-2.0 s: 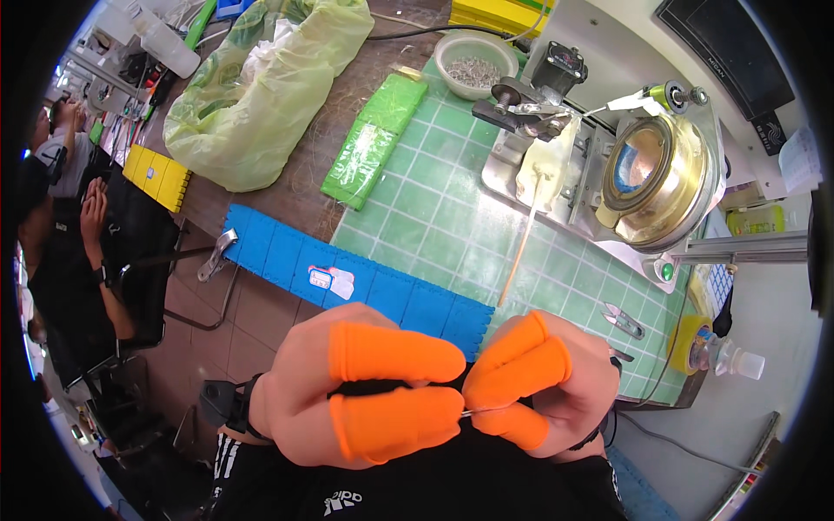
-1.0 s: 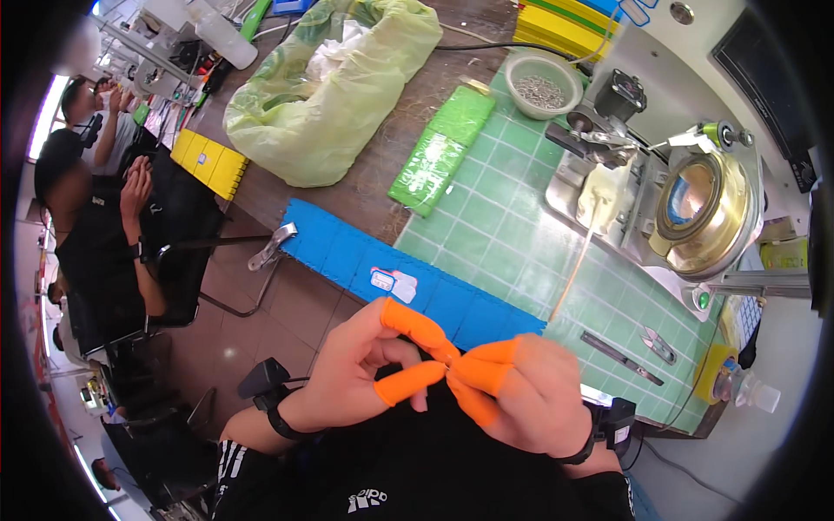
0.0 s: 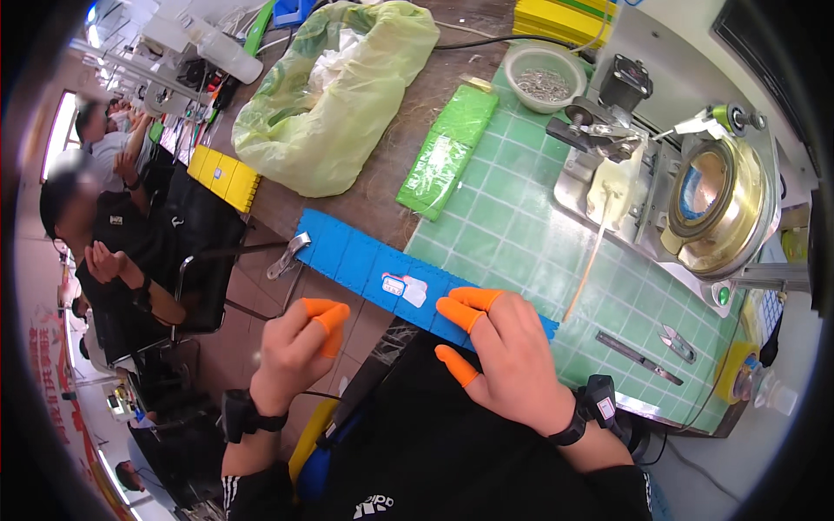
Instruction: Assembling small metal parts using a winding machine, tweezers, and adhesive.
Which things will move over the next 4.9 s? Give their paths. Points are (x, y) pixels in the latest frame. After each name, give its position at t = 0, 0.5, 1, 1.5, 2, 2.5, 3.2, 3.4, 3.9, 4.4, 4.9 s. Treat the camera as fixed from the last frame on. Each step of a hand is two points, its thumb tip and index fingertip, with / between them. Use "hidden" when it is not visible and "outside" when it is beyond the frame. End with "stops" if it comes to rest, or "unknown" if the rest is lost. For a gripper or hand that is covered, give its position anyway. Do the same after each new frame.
left hand: (329, 323)/(338, 310) (180, 309)/(175, 302) (331, 313)/(338, 304) (348, 301)/(346, 291) (344, 306)/(343, 293) (379, 161)/(374, 121) (522, 84)/(524, 77) (530, 74)/(528, 65) (533, 67)/(536, 54) (532, 64)/(549, 53) (541, 69)/(544, 54)
right hand: (454, 351)/(450, 310) (453, 352)/(454, 328) (455, 349)/(457, 331) (453, 350)/(456, 335) (453, 348)/(455, 335) (486, 377)/(488, 362) (559, 390)/(559, 385) (574, 361)/(579, 349) (554, 337)/(584, 290) (554, 329)/(578, 282) (555, 321)/(575, 277)

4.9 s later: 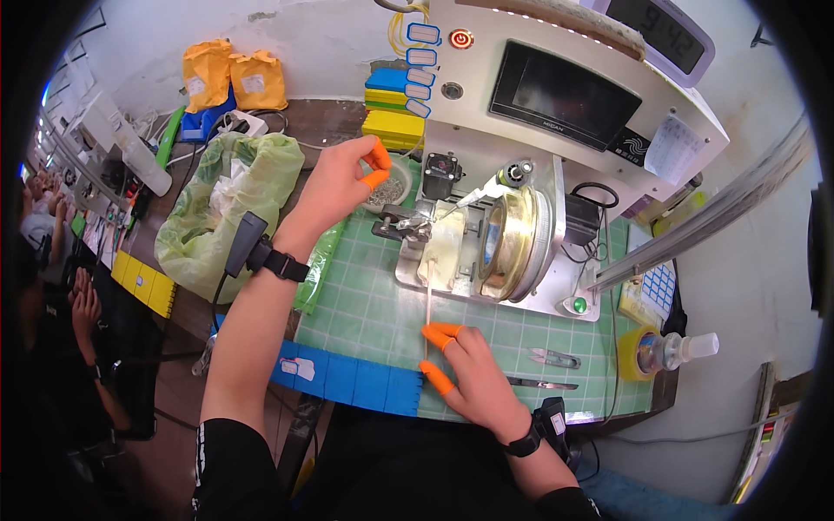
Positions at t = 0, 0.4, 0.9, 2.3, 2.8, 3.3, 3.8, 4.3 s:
small metal part: hidden hidden hidden (429, 369) (418, 400) (437, 378) (431, 375) (431, 318)
left hand: (381, 179)/(383, 166) (385, 182)/(389, 173) (396, 256)/(401, 246) (393, 382)/(417, 370) (415, 415)/(423, 396) (418, 389)/(422, 358) (408, 392)/(415, 377) (366, 311)/(371, 305)
right hand: (427, 371)/(430, 333) (428, 370)/(431, 333) (441, 366)/(440, 338) (444, 392)/(450, 387) (420, 398)/(424, 387) (435, 381)/(441, 370) (428, 379)/(438, 367) (419, 364)/(423, 346)

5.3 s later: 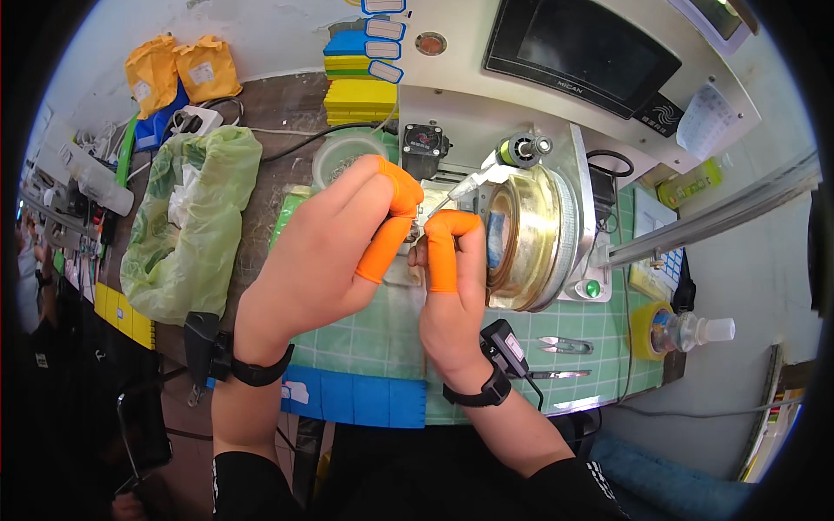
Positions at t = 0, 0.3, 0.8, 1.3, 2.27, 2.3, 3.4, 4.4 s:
left hand: (389, 228)/(394, 213) (390, 228)/(403, 207) (392, 233)/(404, 210) (388, 243)/(391, 231) (387, 257)/(394, 238) (388, 255)/(393, 237) (323, 246)/(315, 201) (364, 337)/(371, 318)
right hand: (433, 234)/(425, 226) (430, 227)/(421, 216) (412, 234)/(425, 215) (415, 229)/(429, 221) (416, 230)/(428, 221) (417, 230)/(428, 220) (402, 235)/(388, 225) (724, 265)/(720, 237)

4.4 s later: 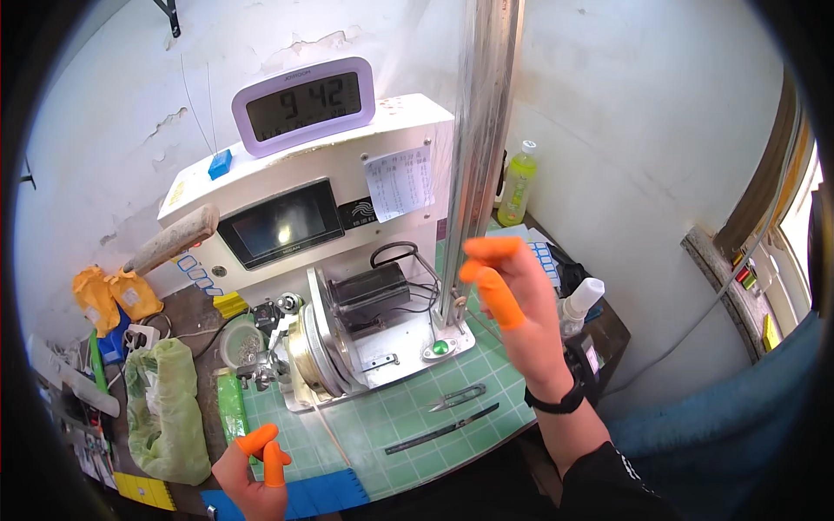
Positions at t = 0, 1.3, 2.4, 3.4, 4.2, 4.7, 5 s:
left hand: (269, 442)/(268, 430) (368, 517)/(346, 500) (291, 372)/(282, 348) (231, 379)/(226, 370) (224, 391)/(221, 380) (229, 389)/(225, 379) (232, 388)/(226, 378)
right hand: (471, 273)/(468, 250) (376, 507)/(374, 493) (357, 345)/(350, 336) (383, 338)/(381, 333) (442, 314)/(450, 308) (479, 301)/(490, 299) (479, 316)/(486, 314)

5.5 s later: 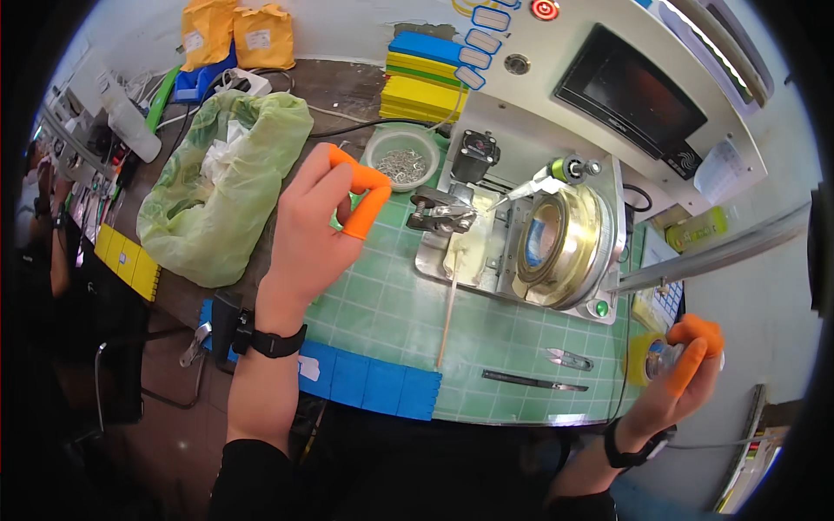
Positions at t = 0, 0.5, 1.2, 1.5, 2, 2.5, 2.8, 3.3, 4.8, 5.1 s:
wooden glue swab stick: (450, 314) (450, 314) (450, 314) (450, 314) (450, 314) (450, 314) (450, 314) (450, 314) (473, 303) (494, 288)
left hand: (377, 198)/(375, 185) (404, 210)/(414, 178) (492, 178)/(506, 125) (540, 152)/(551, 155) (480, 196)/(483, 186) (418, 358)/(425, 347) (458, 206)/(465, 191) (482, 209)/(497, 209) (425, 317)/(440, 307) (424, 319)/(439, 307)
right hand: (693, 342)/(686, 318) (470, 248)/(484, 221) (479, 208)/(476, 201) (479, 205)/(472, 203) (481, 204)/(475, 194) (473, 233)/(468, 222) (482, 205)/(476, 201) (480, 209)/(488, 198) (467, 313)/(469, 275) (489, 340)/(497, 296)

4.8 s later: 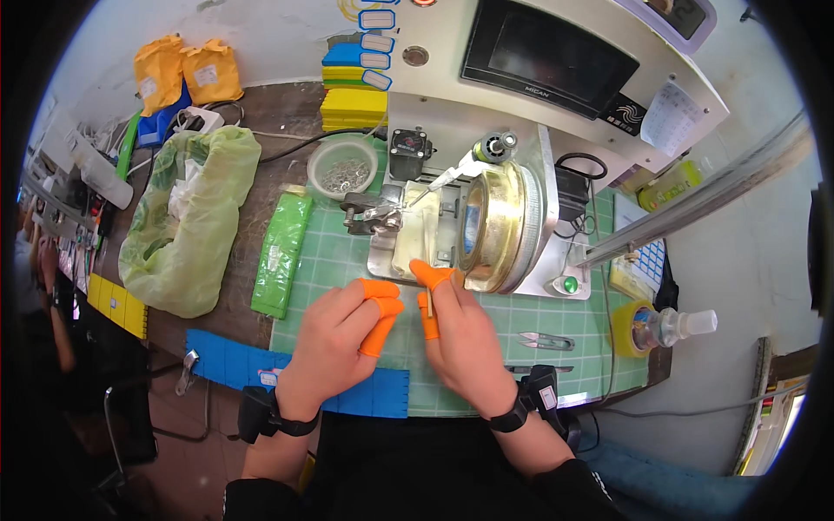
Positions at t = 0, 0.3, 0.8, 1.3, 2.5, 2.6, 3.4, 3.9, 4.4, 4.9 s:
wooden glue swab stick: (429, 300) (444, 282) (451, 301) (407, 305) stops
left hand: (382, 320)/(392, 309) (380, 323)/(390, 309) (386, 323)/(391, 307) (382, 322)/(393, 306) (340, 192)/(343, 183) stops
right hand: (424, 311)/(419, 273) (449, 334)/(444, 289) (475, 372)/(460, 343) (463, 366)/(462, 331) (607, 322)/(588, 315) stops

